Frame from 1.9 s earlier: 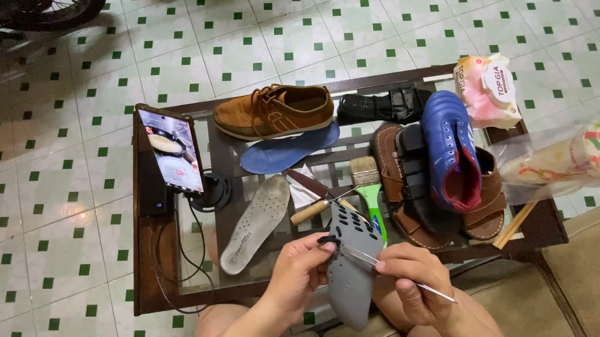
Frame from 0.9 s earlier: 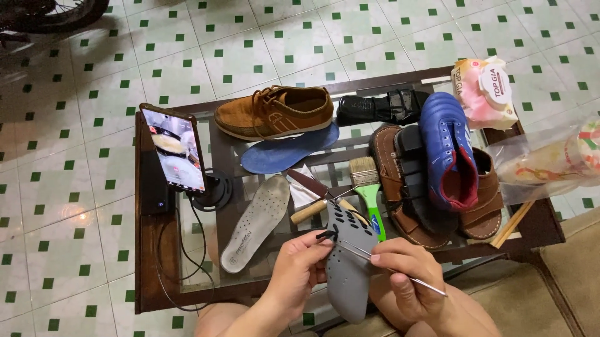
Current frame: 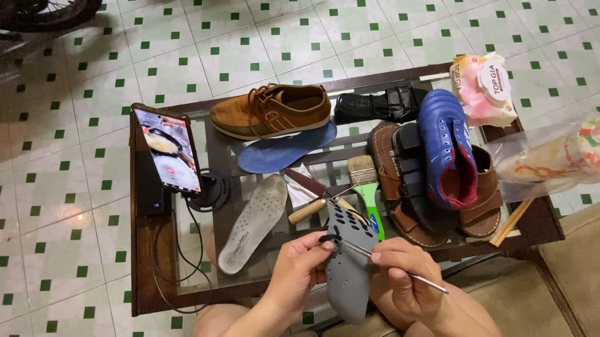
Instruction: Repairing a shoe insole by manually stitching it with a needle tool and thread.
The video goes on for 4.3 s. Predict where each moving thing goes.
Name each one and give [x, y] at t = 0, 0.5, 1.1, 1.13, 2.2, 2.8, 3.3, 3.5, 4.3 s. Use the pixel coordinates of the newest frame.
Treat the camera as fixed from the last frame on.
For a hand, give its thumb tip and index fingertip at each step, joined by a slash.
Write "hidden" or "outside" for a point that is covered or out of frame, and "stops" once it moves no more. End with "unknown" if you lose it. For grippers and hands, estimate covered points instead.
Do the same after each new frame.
right hand: [398, 271]/[377, 258] [398, 269]/[377, 259] [395, 269]/[374, 259] [394, 270]/[373, 260] [394, 276]/[375, 265] [400, 279]/[379, 265] [400, 277]/[381, 265] [395, 277]/[376, 268] [404, 289]/[381, 269]

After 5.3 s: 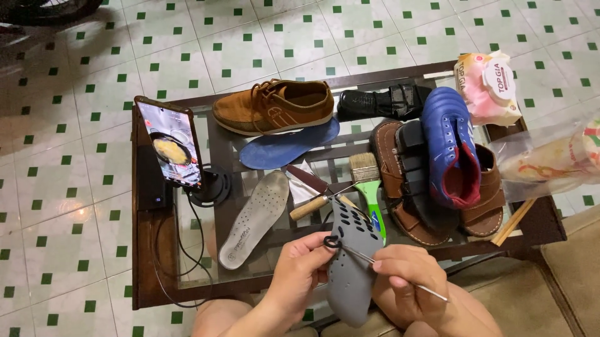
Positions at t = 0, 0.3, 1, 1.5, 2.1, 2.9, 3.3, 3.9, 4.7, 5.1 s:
long metal tweezers: [392, 271] [397, 274] [392, 277] [393, 276] [389, 274] [386, 286] [378, 289] stops
right hand: [400, 278]/[378, 267] [407, 283]/[385, 268] [402, 289]/[380, 271] [399, 286]/[380, 271] [394, 282]/[376, 269] [392, 302]/[372, 278] [381, 304]/[368, 278] [383, 292]/[369, 273] [384, 296]/[368, 275] [383, 298]/[367, 275]

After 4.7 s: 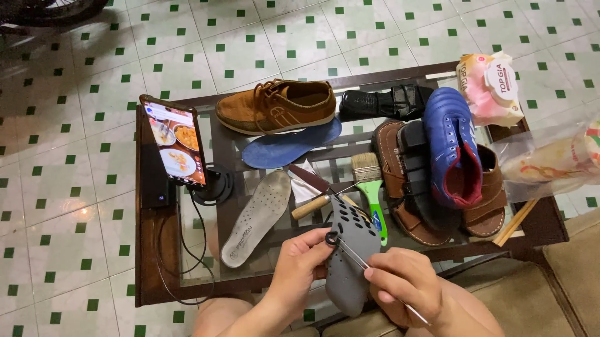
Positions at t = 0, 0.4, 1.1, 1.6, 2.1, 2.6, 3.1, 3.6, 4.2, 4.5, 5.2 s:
dark gray perforated insole: [350, 258] [350, 258] [349, 257] [354, 251] [346, 256] [305, 246] [226, 164] [255, 200] [316, 253] [317, 248] [323, 256]
long metal tweezers: [383, 282] [382, 284] [384, 278] [396, 273] [406, 288] [412, 306] [409, 292] [419, 291] [396, 245] [389, 243] [385, 272]
black lace thread: [333, 238] [334, 239] [335, 239] [334, 229] [323, 231] [287, 234] [269, 214] [292, 212] [298, 232] [297, 227] [307, 225]
left hand: [335, 241]/[348, 236] [336, 241]/[349, 237] [331, 242]/[340, 232] [333, 239]/[346, 230] [324, 241]/[335, 230] [282, 235]/[295, 233] [201, 179]/[209, 168] [230, 203]/[239, 200] [301, 234]/[307, 237] [299, 233]/[307, 232] [308, 232]/[316, 234]
right hand: [384, 293]/[369, 273] [383, 294]/[368, 273] [389, 285]/[373, 269] [405, 286]/[386, 264] [412, 306]/[391, 273] [421, 325]/[397, 288] [415, 304]/[389, 278] [428, 305]/[402, 276] [400, 250]/[383, 235] [396, 250]/[379, 233] [391, 280]/[374, 262]

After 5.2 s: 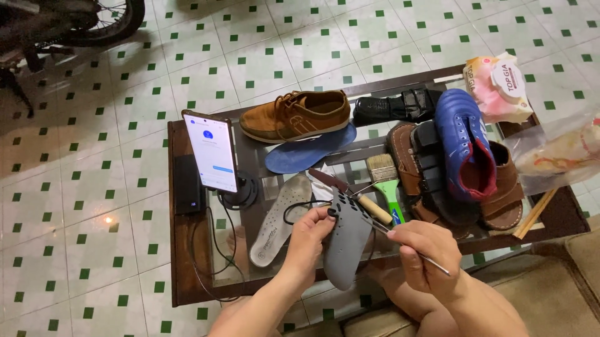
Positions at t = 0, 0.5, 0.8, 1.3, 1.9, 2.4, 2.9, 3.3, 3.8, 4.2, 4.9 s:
dark gray perforated insole: [346, 239] [351, 238] [348, 236] [343, 234] [341, 232] [340, 232] [339, 231] [341, 235] [351, 246] [356, 250] [355, 258]
long metal tweezers: [403, 243] [410, 247] [410, 247] [405, 247] [402, 244] [401, 243] [399, 243] [400, 254] [391, 257] [398, 256] [397, 253]
black lace thread: [331, 212] [335, 215] [330, 213] [325, 213] [324, 212] [324, 212] [323, 211] [321, 212] [335, 222] [343, 225] [344, 225]
left hand: [332, 218]/[339, 219] [337, 220]/[342, 223] [331, 218]/[337, 221] [327, 217]/[336, 218] [325, 214]/[333, 218] [324, 214]/[332, 219] [324, 214]/[331, 218] [323, 217]/[331, 221] [335, 224]/[342, 227] [341, 229]/[347, 231] [347, 238]/[347, 227]
right hand: [409, 249]/[393, 237] [411, 252]/[397, 238] [413, 252]/[398, 238] [410, 252]/[396, 239] [404, 249]/[391, 238] [404, 248]/[392, 237] [402, 248]/[389, 237] [404, 260]/[387, 245] [401, 271]/[379, 250] [407, 264]/[385, 249] [406, 257]/[385, 248]

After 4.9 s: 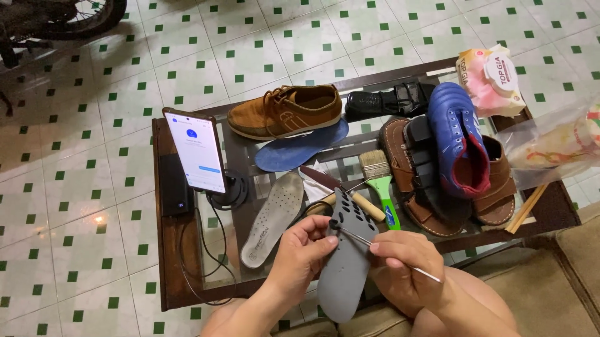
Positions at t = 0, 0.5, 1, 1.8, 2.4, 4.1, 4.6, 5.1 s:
dark gray perforated insole: [345, 257] [341, 255] [340, 255] [342, 256] [330, 210] hidden hidden [342, 237]
long metal tweezers: [387, 254] [384, 257] [381, 257] [382, 253] [373, 203] [406, 218] [399, 220] [382, 219]
black lace thread: [334, 225] [331, 221] [332, 222] [335, 223] [310, 207] hidden hidden [321, 207]
left hand: [337, 238]/[337, 225] [333, 231]/[337, 224] [334, 231]/[338, 225] [337, 234]/[337, 226] [310, 211]/[313, 199] unknown
right hand: [396, 258]/[375, 248] [393, 268]/[371, 250] [388, 269]/[369, 250] [389, 259]/[372, 248] [371, 203]/[363, 198] [408, 221]/[390, 212] [398, 221]/[386, 214] [384, 224]/[373, 216]

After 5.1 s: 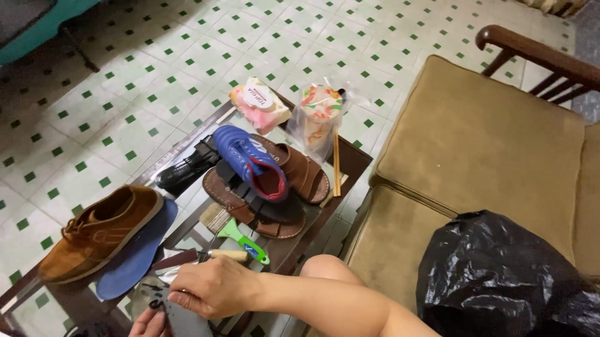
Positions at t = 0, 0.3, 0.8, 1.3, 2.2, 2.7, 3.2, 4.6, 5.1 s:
dark gray perforated insole: [184, 318] [173, 321] [108, 332] stops
long metal tweezers: [178, 289] [166, 290] [166, 273] [173, 267] [175, 267] [175, 269] [175, 270] [174, 275] [173, 275]
black lace thread: [156, 304] [146, 308] outside stops
left hand: [161, 315]/[157, 304] [161, 310]/[156, 302] outside outside outside outside outside outside outside
right hand: [173, 296]/[176, 290] [161, 301]/[165, 292] [162, 281]/[159, 281] [168, 270]/[165, 273] [170, 268]/[170, 273] [171, 271]/[171, 274] [172, 274]/[170, 278] [168, 279]/[169, 282] [167, 281]/[165, 282]

